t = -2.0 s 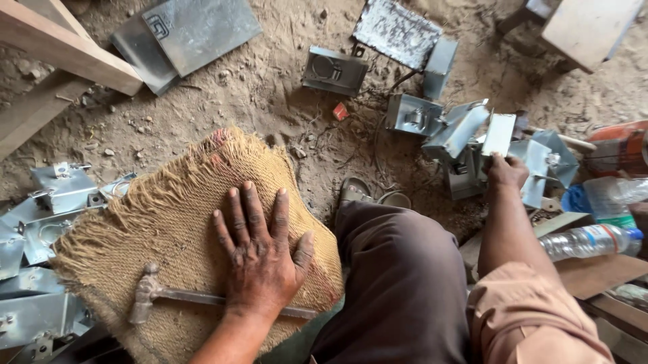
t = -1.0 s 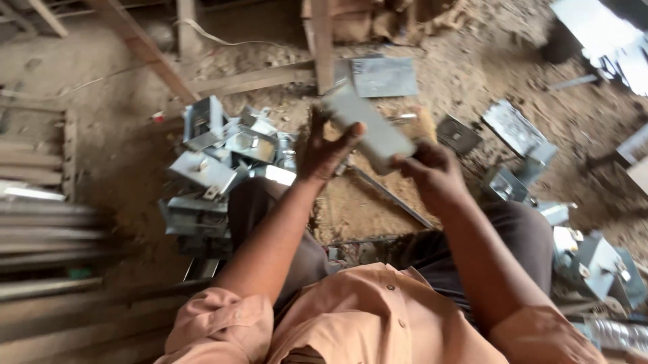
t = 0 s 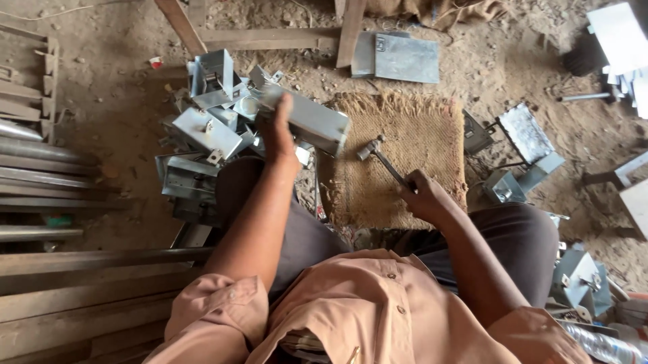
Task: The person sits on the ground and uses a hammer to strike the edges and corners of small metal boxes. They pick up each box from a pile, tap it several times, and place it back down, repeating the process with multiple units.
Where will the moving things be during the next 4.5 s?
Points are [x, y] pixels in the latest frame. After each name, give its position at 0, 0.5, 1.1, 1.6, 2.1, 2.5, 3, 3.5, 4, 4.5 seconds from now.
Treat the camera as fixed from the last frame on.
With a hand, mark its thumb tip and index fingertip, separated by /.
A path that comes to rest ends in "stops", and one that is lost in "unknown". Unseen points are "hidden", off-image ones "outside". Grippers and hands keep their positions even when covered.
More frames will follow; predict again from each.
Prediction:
small galvanized metal box: [305, 120] [306, 116] [324, 114] [325, 116] [322, 116] [322, 118] [321, 116] [311, 114] [315, 111] [341, 105]
ball-peen hammer: [401, 179] [404, 169] [441, 152] [407, 172] [386, 175] [389, 169] [397, 163] [406, 178] [419, 177] [419, 177]
left hand: [284, 97]/[275, 91] [290, 91]/[284, 89] [316, 90]/[297, 86] [317, 93]/[293, 86] [316, 93]/[288, 87] [315, 95]/[295, 88] [314, 94]/[287, 88] [291, 84]/[286, 81] [274, 95]/[298, 92] [290, 86]/[306, 92]
right hand: [397, 189]/[405, 186] [408, 189]/[404, 187] [435, 174]/[446, 139] [398, 187]/[399, 156] [393, 192]/[391, 165] [399, 187]/[396, 158] [400, 184]/[400, 155] [399, 187]/[398, 177] [364, 140]/[333, 166] [351, 152]/[362, 136]

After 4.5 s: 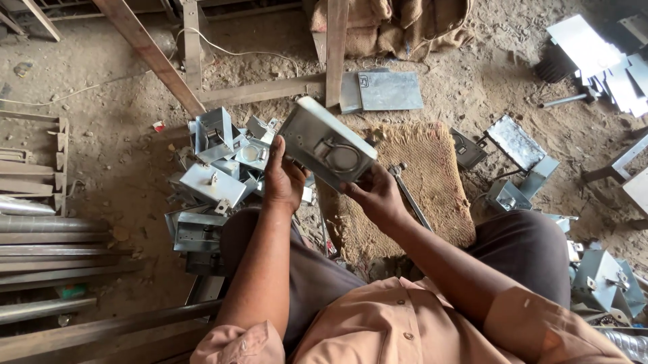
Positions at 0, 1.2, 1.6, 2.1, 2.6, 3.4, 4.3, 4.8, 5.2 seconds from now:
small galvanized metal box: [326, 145] [303, 161] [303, 161] [303, 162] [303, 158] [304, 157] [336, 138] [341, 143] [342, 143]
ball-peen hammer: [409, 198] [398, 205] [395, 203] [379, 205] [391, 192] [381, 195] [395, 200] [442, 159] [427, 168]
left hand: [278, 134]/[293, 137] [300, 151]/[277, 142] [300, 150]/[274, 142] [302, 154]/[279, 142] [300, 150]/[283, 140] [301, 150]/[274, 138] [361, 155]/[317, 108] [364, 163]/[317, 118] [364, 166]/[317, 129]
right hand: [342, 185]/[350, 169] [399, 216]/[396, 218] [397, 224]/[394, 215] [388, 221]/[391, 218] [397, 214]/[395, 213] [390, 218]/[392, 219] [397, 217]/[390, 217] [447, 203]/[449, 159] [431, 209]/[432, 170]

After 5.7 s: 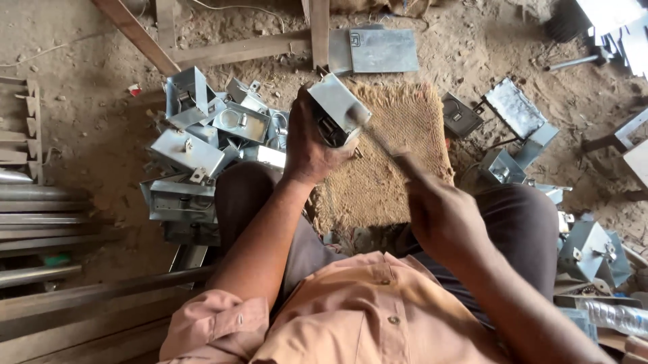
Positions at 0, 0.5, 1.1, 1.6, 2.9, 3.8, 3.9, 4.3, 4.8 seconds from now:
small galvanized metal box: [337, 110] [337, 102] [338, 103] [332, 101] [342, 103] [346, 103] [346, 102] [343, 102] [314, 101]
ball-peen hammer: [397, 160] [406, 159] [408, 155] [399, 153] [412, 156] [415, 158] [414, 157] [408, 162] [369, 163]
left hand: [363, 126]/[321, 88] [360, 121]/[311, 76] [360, 123]/[308, 78] [358, 129]/[315, 76] [368, 130]/[337, 91] [371, 132]/[335, 85] [371, 132]/[333, 85] [367, 132]/[333, 87] [345, 130]/[309, 87]
right hand: [414, 186]/[409, 143] [410, 187]/[414, 156] [411, 180]/[416, 149] [399, 179]/[400, 163] [400, 173]/[401, 167] [402, 173]/[401, 166] [402, 172]/[402, 166] [403, 179]/[414, 162] [403, 200]/[414, 171]

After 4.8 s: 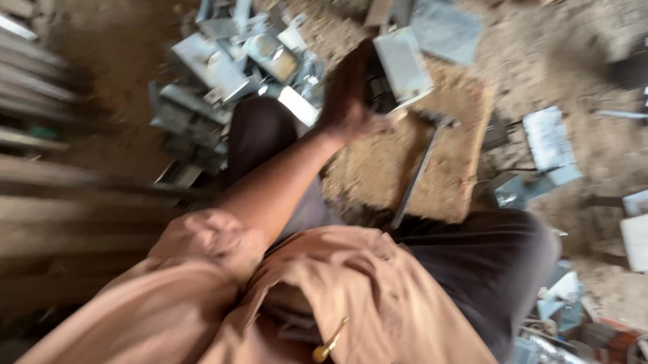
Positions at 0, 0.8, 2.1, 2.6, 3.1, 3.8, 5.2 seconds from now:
small galvanized metal box: [396, 71] [406, 72] [409, 69] [411, 69] [407, 71] [411, 74] [406, 78]
ball-peen hammer: [421, 158] [421, 158] [440, 160] [436, 157] [433, 156] [436, 156] [431, 164]
left hand: [415, 114]/[397, 54] [419, 109]/[396, 44] [427, 110]/[409, 50] [425, 113]/[408, 47] [423, 116]/[402, 45] [426, 114]/[405, 46] [422, 119]/[402, 51]
right hand: [448, 207]/[471, 182] [427, 230]/[446, 213] [426, 176]/[438, 176] [417, 172]/[429, 181] [417, 173]/[429, 182] [421, 172]/[432, 179] [416, 175]/[430, 185]

